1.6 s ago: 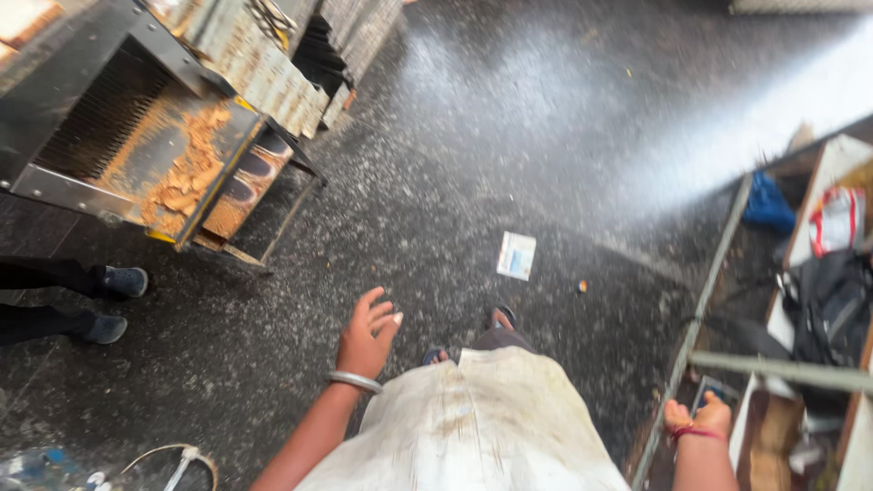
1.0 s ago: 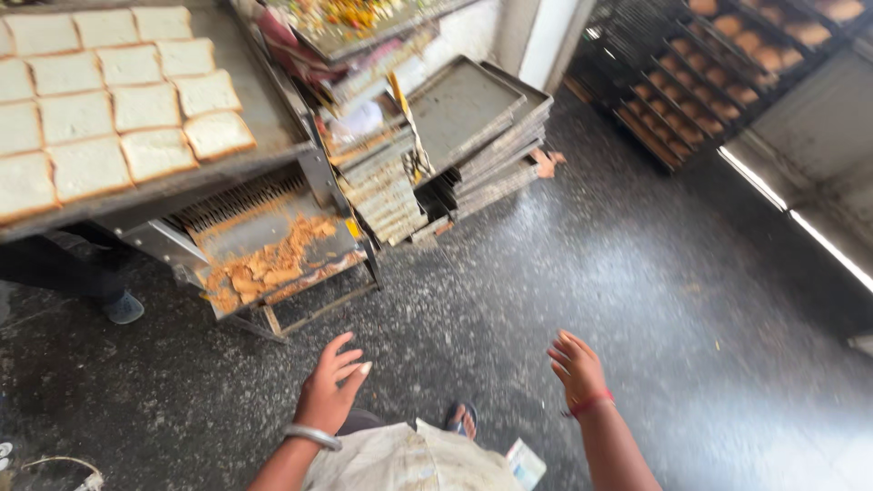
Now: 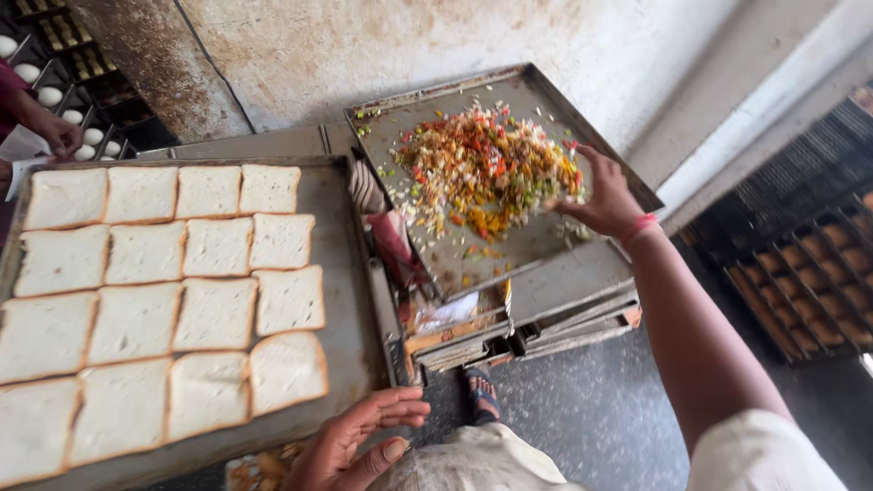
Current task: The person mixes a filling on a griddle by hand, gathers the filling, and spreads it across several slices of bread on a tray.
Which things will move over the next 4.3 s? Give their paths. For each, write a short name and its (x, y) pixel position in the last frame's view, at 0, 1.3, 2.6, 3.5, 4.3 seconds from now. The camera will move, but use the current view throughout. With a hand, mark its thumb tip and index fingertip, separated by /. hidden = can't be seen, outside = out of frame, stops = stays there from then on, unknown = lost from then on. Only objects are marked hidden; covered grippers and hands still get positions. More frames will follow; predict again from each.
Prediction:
left hand: (401, 445)/(415, 393) (443, 280)/(426, 240) (444, 278)/(429, 240) (440, 257)/(409, 227) (438, 264)/(409, 235)
right hand: (542, 202)/(571, 149) (509, 154)/(495, 123) (487, 167)/(467, 141) (495, 157)/(477, 123) (538, 150)/(509, 120)

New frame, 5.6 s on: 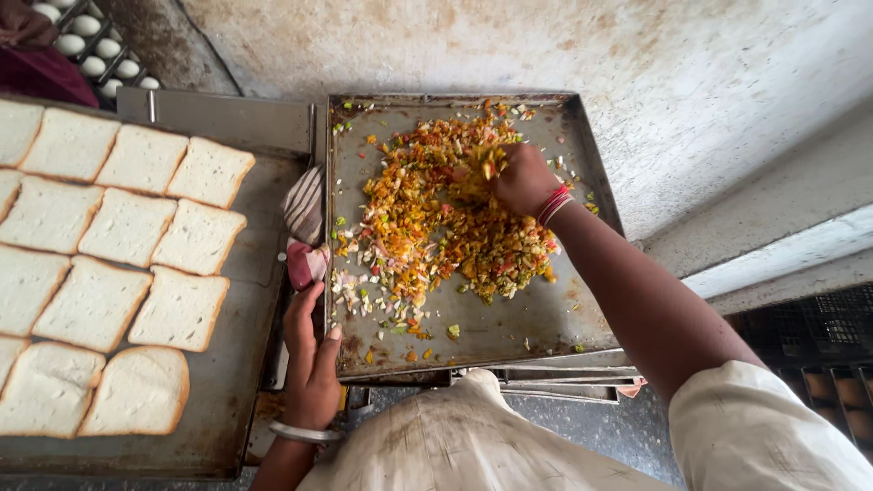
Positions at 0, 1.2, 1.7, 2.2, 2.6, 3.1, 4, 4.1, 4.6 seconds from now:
pile of chopped vegetable filling: (450, 205) (440, 199) (441, 209) (451, 203) (451, 211) (438, 218) (455, 211) (449, 217) (450, 219)
left hand: (334, 331)/(318, 286) (333, 329)/(316, 290) (334, 336)/(316, 295) (333, 345)/(315, 292) (334, 347)/(318, 294) (333, 348)/(318, 298) (337, 338)/(320, 296) (334, 336)/(320, 295) (312, 335)/(318, 295)
right hand: (488, 177)/(487, 167) (419, 243)/(393, 187) (463, 193)/(471, 183) (526, 257)/(543, 197) (541, 180)/(562, 179) (420, 127)/(410, 105) (362, 280)/(350, 266) (378, 285)/(359, 284) (362, 379)/(356, 369)

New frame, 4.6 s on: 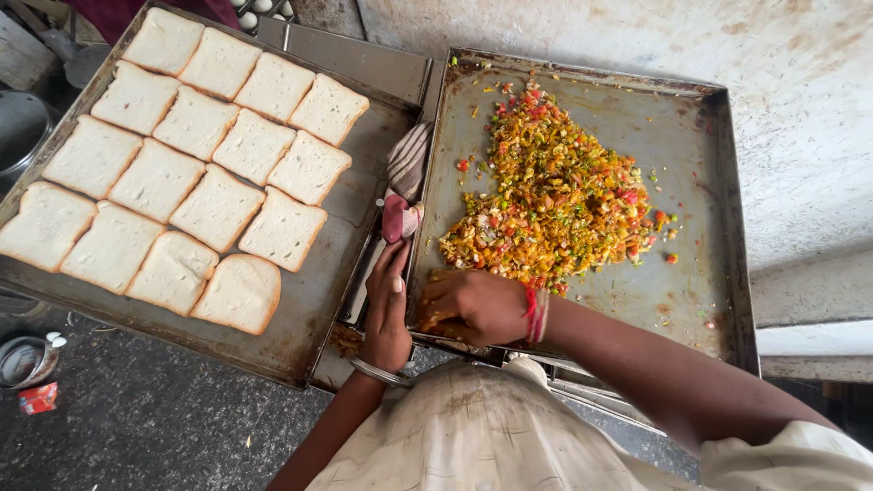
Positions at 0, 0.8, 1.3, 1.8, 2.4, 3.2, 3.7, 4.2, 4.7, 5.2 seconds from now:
pile of chopped vegetable filling: (557, 198) (569, 181) (568, 171) (559, 188) (554, 191) (546, 189) (539, 201) (547, 198) (565, 191) (549, 203)
right hand: (434, 334)/(429, 323) (472, 254)/(454, 226) (509, 255)/(511, 219) (569, 177)/(571, 139) (587, 144)/(592, 143) (578, 138)/(604, 156) (546, 175)/(560, 155) (604, 113)/(623, 100) (449, 195)/(455, 179) (550, 214)/(551, 181)

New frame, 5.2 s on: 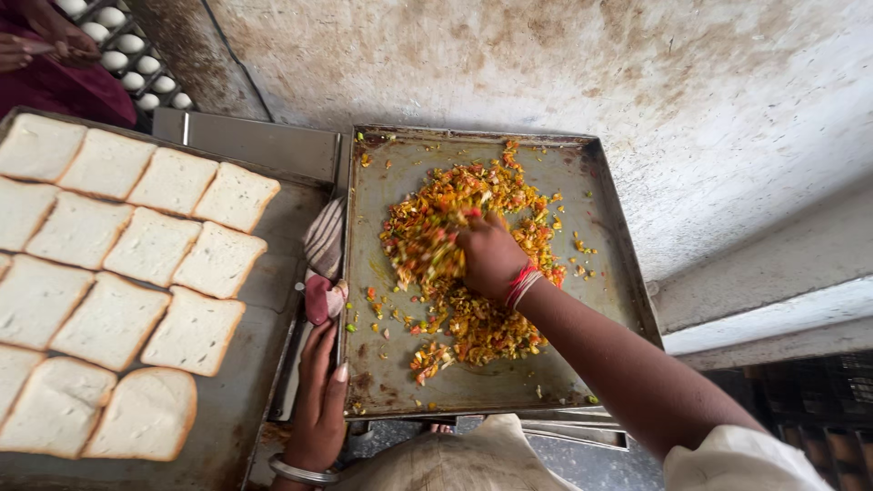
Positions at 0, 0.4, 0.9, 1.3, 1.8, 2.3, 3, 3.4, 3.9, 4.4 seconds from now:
pile of chopped vegetable filling: (467, 259) (472, 267) (457, 244) (450, 266) (452, 250) (459, 264) stops
handful of vegetable filling: hidden hidden hidden hidden hidden (500, 217) (522, 263) (433, 265) (88, 399) hidden
left hand: (340, 369)/(332, 327) (340, 374)/(335, 331) (343, 372)/(332, 328) (345, 374)/(332, 331) (344, 374)/(333, 334) (339, 387)/(331, 354) (332, 447)/(326, 419) outside outside outside
right hand: (472, 266)/(467, 235) (488, 260)/(469, 236) (434, 336)/(466, 265) (491, 225)/(496, 185) (407, 312)/(414, 242) (519, 189)/(503, 185) (509, 243)/(490, 235) (397, 258)/(379, 261) outside unknown

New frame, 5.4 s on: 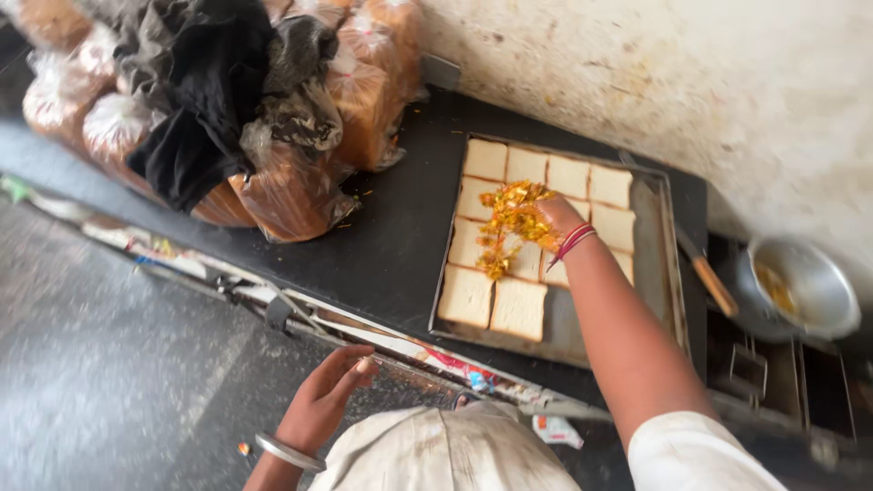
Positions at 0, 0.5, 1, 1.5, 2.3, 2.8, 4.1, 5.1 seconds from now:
handful of vegetable filling: (516, 218) (573, 189) (538, 202) stops
left hand: (362, 364)/(373, 351) (442, 330)/(444, 323) (437, 364)/(437, 356) (336, 474)/(344, 456) outside outside unknown
right hand: (521, 203)/(513, 199) (613, 171)/(590, 162) (653, 114)/(653, 102) (564, 194)/(573, 184) outside outside unknown

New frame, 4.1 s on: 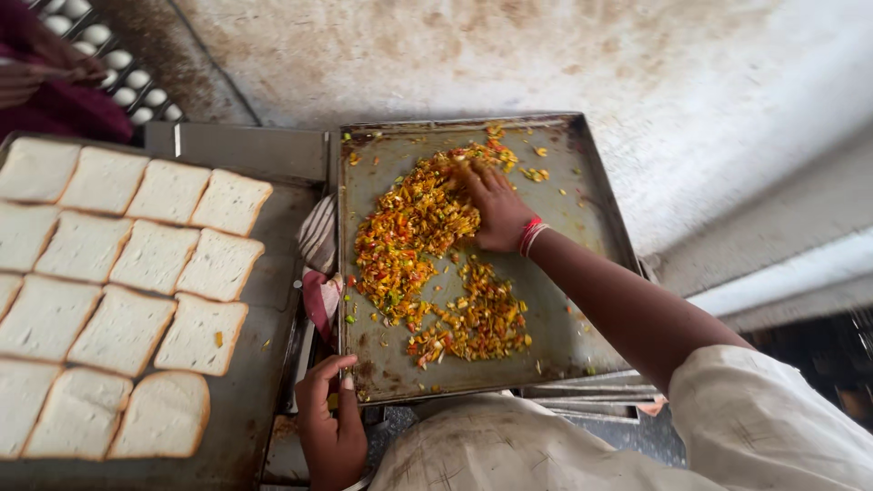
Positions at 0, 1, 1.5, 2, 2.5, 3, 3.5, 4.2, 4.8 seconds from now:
pile of chopped vegetable filling: (430, 245) (421, 273) (438, 259) (435, 274) (435, 274) hidden hidden hidden hidden
handful of vegetable filling: hidden hidden (515, 194) (541, 229) (279, 335) outside hidden hidden hidden
left hand: (347, 379)/(349, 360) (344, 366)/(362, 352) (345, 368)/(342, 359) outside outside outside unknown
right hand: (466, 235)/(463, 153) (440, 301)/(417, 259) (525, 175)/(504, 169) (539, 207)/(522, 197) (297, 341)/(286, 339) outside unknown

